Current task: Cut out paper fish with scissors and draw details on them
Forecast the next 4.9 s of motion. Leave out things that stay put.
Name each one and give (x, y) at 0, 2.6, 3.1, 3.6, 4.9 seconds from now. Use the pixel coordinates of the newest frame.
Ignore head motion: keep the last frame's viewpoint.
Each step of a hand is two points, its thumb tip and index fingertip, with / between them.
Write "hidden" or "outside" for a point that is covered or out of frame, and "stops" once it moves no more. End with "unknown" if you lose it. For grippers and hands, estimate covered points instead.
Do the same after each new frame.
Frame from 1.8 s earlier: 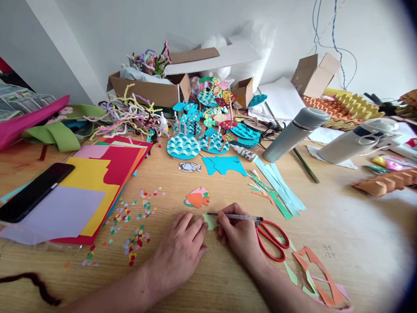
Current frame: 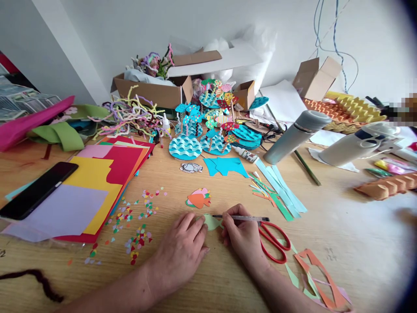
clear pen with black tip: (240, 217) (252, 221) (252, 222) (246, 227) (233, 228)
right hand: (221, 211)/(227, 219) (232, 210)/(235, 217) (232, 211)/(234, 218) (226, 214)/(223, 210) (225, 215)/(216, 209)

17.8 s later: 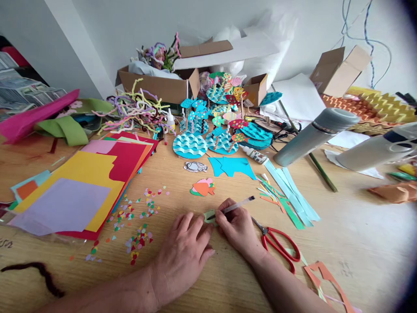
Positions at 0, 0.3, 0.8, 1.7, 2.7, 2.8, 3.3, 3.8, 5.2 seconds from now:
clear pen with black tip: (231, 208) (230, 209) (230, 209) (230, 209) (248, 206) (248, 206) (251, 206) (255, 204) (249, 211)
left hand: (213, 249)/(214, 226) (213, 249)/(214, 227) (213, 249)/(214, 226) (213, 250)/(215, 226) (209, 247)/(214, 227) (210, 247)/(214, 227) (210, 246)/(213, 227) (206, 239)/(209, 223) (208, 240)/(209, 221)
right hand: (216, 212)/(219, 217) (216, 213)/(218, 217) (216, 212)/(218, 217) (215, 213)/(219, 218) (228, 204)/(230, 212) (229, 204)/(231, 212) (231, 201)/(233, 208) (235, 197)/(237, 204) (230, 203)/(227, 200)

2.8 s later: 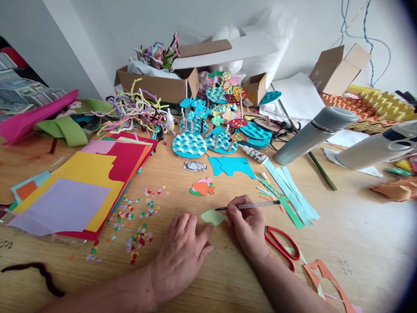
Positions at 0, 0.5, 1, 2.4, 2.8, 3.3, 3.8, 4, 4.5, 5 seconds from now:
clear pen with black tip: (248, 205) (251, 205) (254, 203) (248, 210) (240, 205) (232, 201) stops
left hand: (210, 246)/(214, 227) (210, 245)/(213, 226) (206, 238)/(209, 222) (208, 240)/(209, 220) stops
right hand: (228, 203)/(230, 211) (231, 200)/(233, 207) (235, 196)/(237, 203) (229, 202)/(227, 199) (222, 200)/(222, 201) (216, 198)/(220, 205) stops

